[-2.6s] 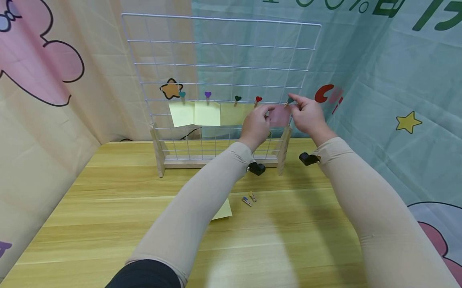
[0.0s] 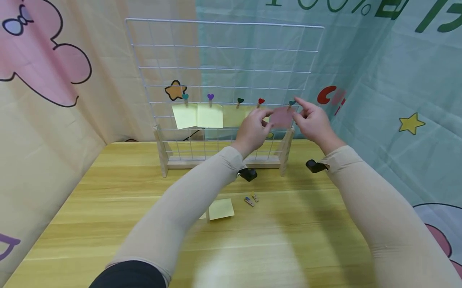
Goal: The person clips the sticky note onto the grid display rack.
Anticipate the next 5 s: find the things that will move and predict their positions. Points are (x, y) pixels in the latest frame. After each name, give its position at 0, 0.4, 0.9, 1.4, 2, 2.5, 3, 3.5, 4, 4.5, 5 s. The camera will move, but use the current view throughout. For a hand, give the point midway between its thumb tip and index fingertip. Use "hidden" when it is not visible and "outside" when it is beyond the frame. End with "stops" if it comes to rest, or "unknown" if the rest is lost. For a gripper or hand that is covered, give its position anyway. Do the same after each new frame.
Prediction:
left hand: (273, 118) (270, 130) (248, 147) (225, 163) (204, 181) (193, 193) (190, 200) (190, 202) stops
right hand: (292, 103) (290, 110) (274, 135) (260, 160) (256, 178) (255, 185) (252, 191) (252, 192) (251, 193) (251, 196) (252, 197)

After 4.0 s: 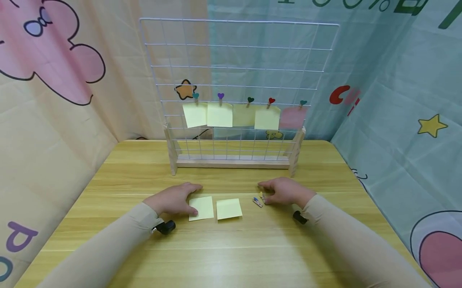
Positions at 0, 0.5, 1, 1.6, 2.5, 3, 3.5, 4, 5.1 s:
pale yellow sticky note: (201, 208) (201, 208) (201, 208) (201, 208) (201, 208) (200, 209) (200, 208) (199, 208) (197, 193)
yellow heart clothespin: (262, 197) (262, 197) (262, 196) (261, 196) (260, 196) (261, 197) (261, 197) (261, 198) (254, 181)
left hand: (198, 201) (198, 202) (197, 203) (194, 205) (194, 209) (193, 210) (194, 210) (194, 208) (194, 184)
right hand: (259, 194) (260, 197) (260, 197) (260, 198) (257, 196) (257, 197) (257, 196) (260, 199) (252, 179)

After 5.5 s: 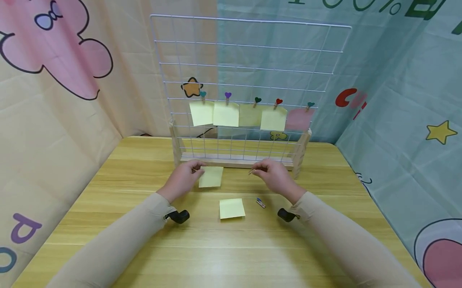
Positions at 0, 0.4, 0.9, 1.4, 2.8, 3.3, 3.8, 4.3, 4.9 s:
pale yellow sticky note: (211, 177) (217, 164) (220, 154) (224, 148) stops
yellow heart clothespin: (252, 170) (246, 160) (240, 151) (234, 143) (229, 139) stops
left hand: (203, 169) (208, 157) (213, 148) (217, 142) stops
right hand: (251, 171) (246, 160) (240, 150) (235, 142) (228, 138) stops

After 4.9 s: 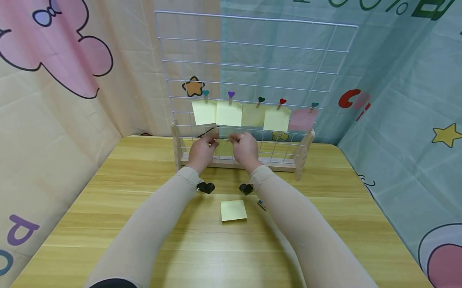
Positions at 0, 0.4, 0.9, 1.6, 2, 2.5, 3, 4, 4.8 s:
left hand: (217, 140) (217, 140) (217, 140) (217, 140) (217, 140) (217, 141) (217, 141) (216, 148) (218, 155)
right hand: (227, 137) (227, 137) (227, 136) (227, 135) (226, 137) (226, 137) (229, 141) (239, 150) (247, 156)

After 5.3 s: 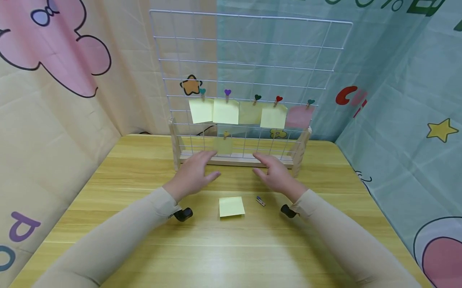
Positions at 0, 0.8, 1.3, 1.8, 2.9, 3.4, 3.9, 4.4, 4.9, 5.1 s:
blue heart clothespin: (261, 200) (261, 200) (261, 200) (261, 200) (261, 200) (259, 199) (261, 197) (264, 192) (265, 190) (265, 188)
left hand: (217, 162) (219, 181) (219, 187) (219, 195) (221, 208) (221, 211) (223, 211) (224, 207) (222, 204) (223, 202)
right hand: (251, 162) (256, 172) (259, 179) (258, 188) (255, 201) (257, 204) (259, 201) (259, 195) (260, 194) (261, 191)

